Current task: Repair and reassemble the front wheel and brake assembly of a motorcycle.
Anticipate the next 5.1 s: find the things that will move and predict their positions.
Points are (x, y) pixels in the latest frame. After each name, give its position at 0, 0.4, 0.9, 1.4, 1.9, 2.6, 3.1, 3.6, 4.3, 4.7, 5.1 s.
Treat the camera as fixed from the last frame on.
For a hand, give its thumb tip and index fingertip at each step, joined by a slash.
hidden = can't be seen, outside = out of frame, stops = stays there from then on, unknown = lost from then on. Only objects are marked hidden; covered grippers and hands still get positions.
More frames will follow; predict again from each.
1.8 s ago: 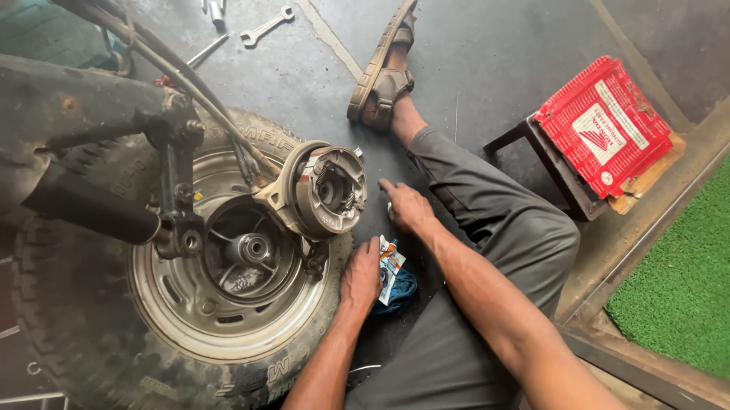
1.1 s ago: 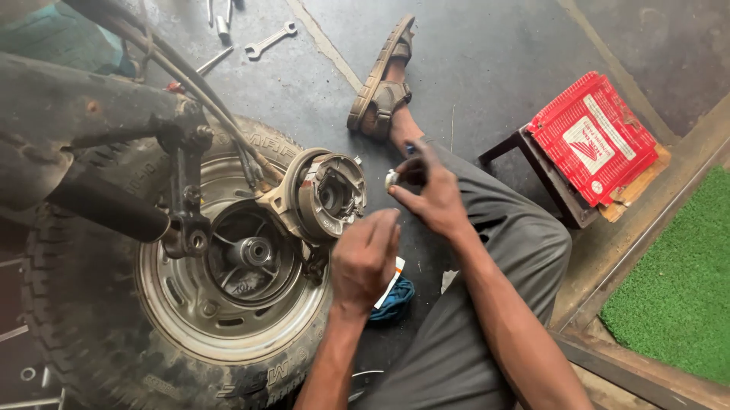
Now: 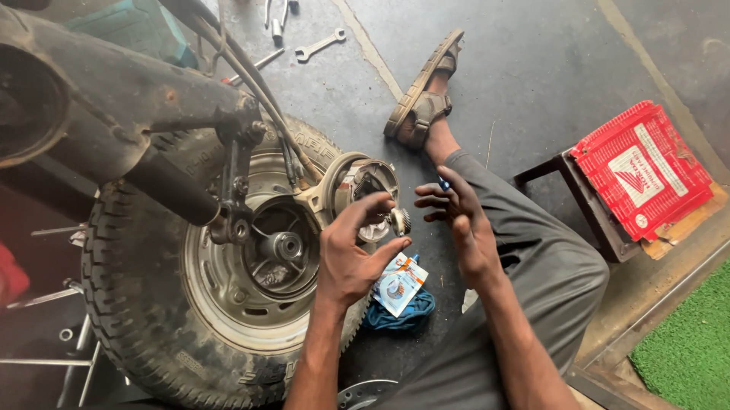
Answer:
small ring-shaped metal gear: (399, 221) (398, 216) (392, 214) (386, 211) (397, 217) (393, 214) (382, 210) (392, 212) (400, 215) (410, 218) (393, 211)
left hand: (409, 241)/(389, 195) (408, 236)/(373, 187) (402, 235)/(371, 188) (395, 230)/(359, 184) (407, 238)/(382, 194) (405, 232)/(367, 193) (396, 226)/(361, 193) (403, 233)/(368, 196) (404, 234)/(380, 199) (410, 236)/(394, 206) (395, 231)/(375, 203)
right hand: (454, 218)/(440, 170) (427, 257)/(415, 191) (403, 262)/(404, 199) (440, 273)/(413, 219) (462, 242)/(414, 202) (428, 266)/(409, 200) (446, 265)/(417, 214) (480, 254)/(419, 216) (482, 262)/(434, 200) (458, 259)/(424, 190) (417, 279)/(411, 213)

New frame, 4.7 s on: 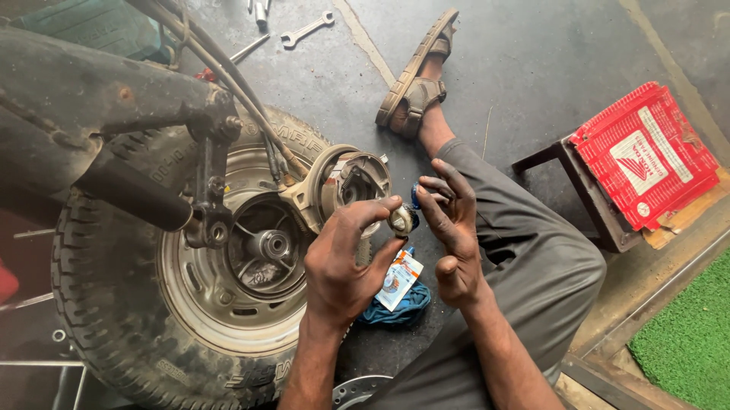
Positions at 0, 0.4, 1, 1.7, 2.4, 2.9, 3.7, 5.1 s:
small ring-shaped metal gear: (401, 220) (384, 213) (392, 219) (379, 210) (378, 215) (377, 228) (372, 238) (362, 252)
left hand: (403, 238)/(383, 208) (386, 233)/(364, 205) (393, 235)/(379, 208) (379, 230)/(358, 203) (388, 236)/(351, 201) (386, 250)/(346, 219) (375, 251)/(341, 222) (373, 261)/(348, 228)
right hand: (453, 264)/(417, 188) (410, 283)/(404, 212) (437, 264)/(403, 193) (465, 266)/(421, 204) (457, 309)/(428, 222) (458, 298)/(434, 230) (410, 245)/(409, 208) (386, 254)/(389, 215)

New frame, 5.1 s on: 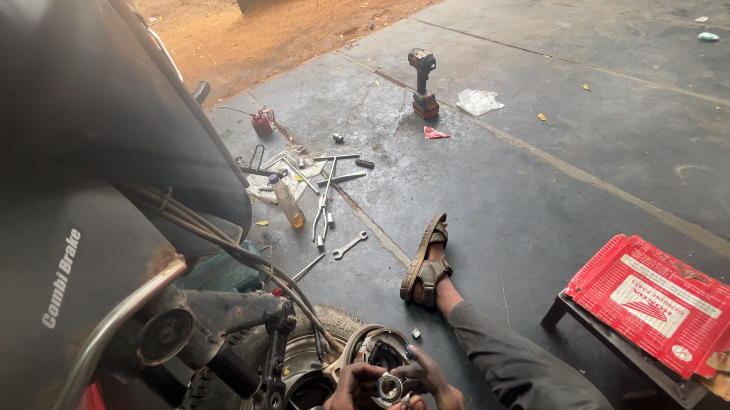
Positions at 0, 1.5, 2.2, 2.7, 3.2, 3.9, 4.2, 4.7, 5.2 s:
small ring-shaped metal gear: (390, 387) (383, 374) (395, 370) (394, 376) (390, 377) (385, 386) (391, 388) hidden hidden
left hand: (400, 395)/(376, 365) (392, 390)/(359, 350) (398, 386)/(366, 355) (402, 391)/(367, 353) (392, 391)/(363, 353) (393, 403)/(357, 359) (398, 404)/(363, 361) (406, 409)/(372, 371) (401, 402)/(377, 373)
right hand: (416, 389)/(416, 349) (426, 394)/(409, 342) (466, 384)/(398, 354) (460, 378)/(393, 371) (473, 378)/(399, 369) (458, 382)/(394, 382) (473, 375)/(406, 373) (471, 397)/(406, 360) (476, 396)/(413, 363)

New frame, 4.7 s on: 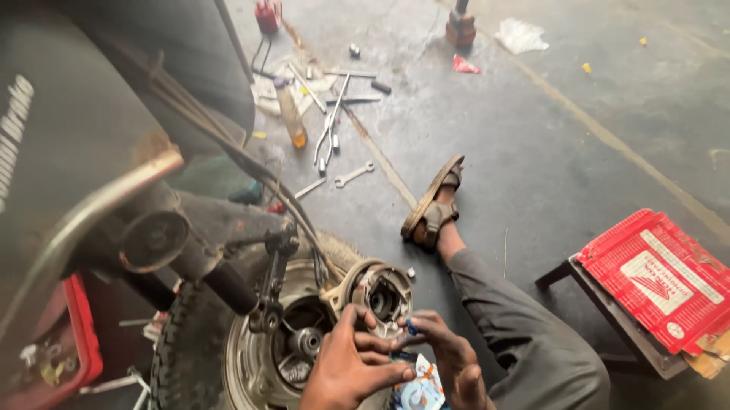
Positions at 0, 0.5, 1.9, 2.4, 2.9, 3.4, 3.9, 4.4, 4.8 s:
left hand: (407, 373)/(372, 328) (399, 363)/(374, 330) (383, 325)/(348, 303) (379, 323)/(342, 301) (382, 327)/(345, 300) (397, 340)/(353, 296) (399, 339)/(355, 295) (398, 334)/(353, 292) (391, 331)/(347, 290)
right hand: (482, 372)/(412, 323) (481, 369)/(416, 325) outside/(421, 348) unknown

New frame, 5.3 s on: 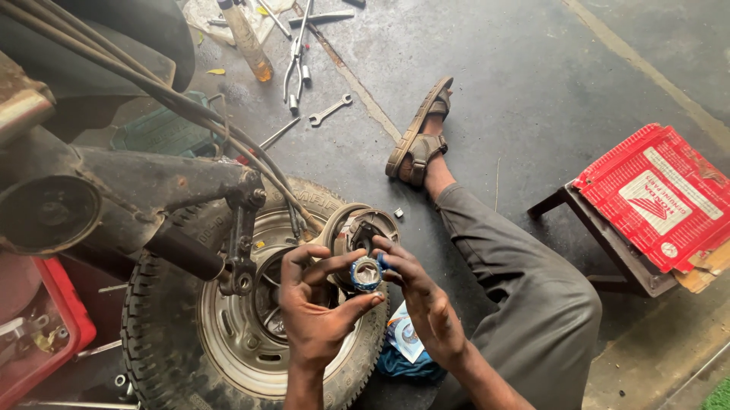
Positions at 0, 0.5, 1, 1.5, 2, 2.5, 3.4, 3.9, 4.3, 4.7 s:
small ring-shaped metal gear: (366, 273) (390, 294) (381, 287) (392, 298) (384, 294) (390, 305) (371, 294) (364, 294) (368, 299) (363, 295)
left hand: (378, 297)/(329, 252) (392, 319)/(359, 250) (385, 314)/(350, 244) (394, 327)/(364, 247) (389, 322)/(352, 244) (393, 334)/(360, 248) (374, 320)/(335, 241) (368, 320)/(334, 239) (370, 328)/(342, 236) (365, 323)/(334, 232)
right hand: (447, 299)/(383, 260) (474, 281)/(395, 256) (472, 284)/(385, 267) (478, 278)/(395, 268) (475, 286)/(388, 276) (488, 285)/(396, 276) (477, 301)/(390, 270) (471, 320)/(395, 273) (439, 369)/(382, 274) (478, 344)/(402, 271)

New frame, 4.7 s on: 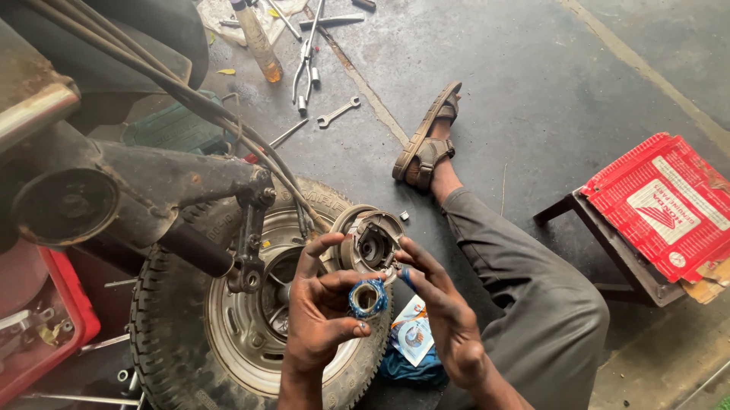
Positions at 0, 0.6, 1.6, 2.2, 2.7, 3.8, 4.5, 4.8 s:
small ring-shaped metal gear: (367, 298) (363, 276) (358, 268) (351, 266) (382, 281) (364, 265) (369, 270) (369, 270)
left hand: (369, 326)/(340, 234) (375, 300)/(316, 233) (371, 282)/(309, 250) (367, 281)/(301, 242) (392, 303)/(338, 239) (376, 280)/(316, 247) (377, 287)/(316, 240) (379, 290)/(317, 238)
right hand: (483, 351)/(407, 275) (441, 351)/(391, 267) (472, 300)/(410, 242) (481, 307)/(423, 243) (369, 326)/(411, 275) (367, 318)/(381, 263) (365, 316)/(395, 269) (374, 311)/(404, 270)

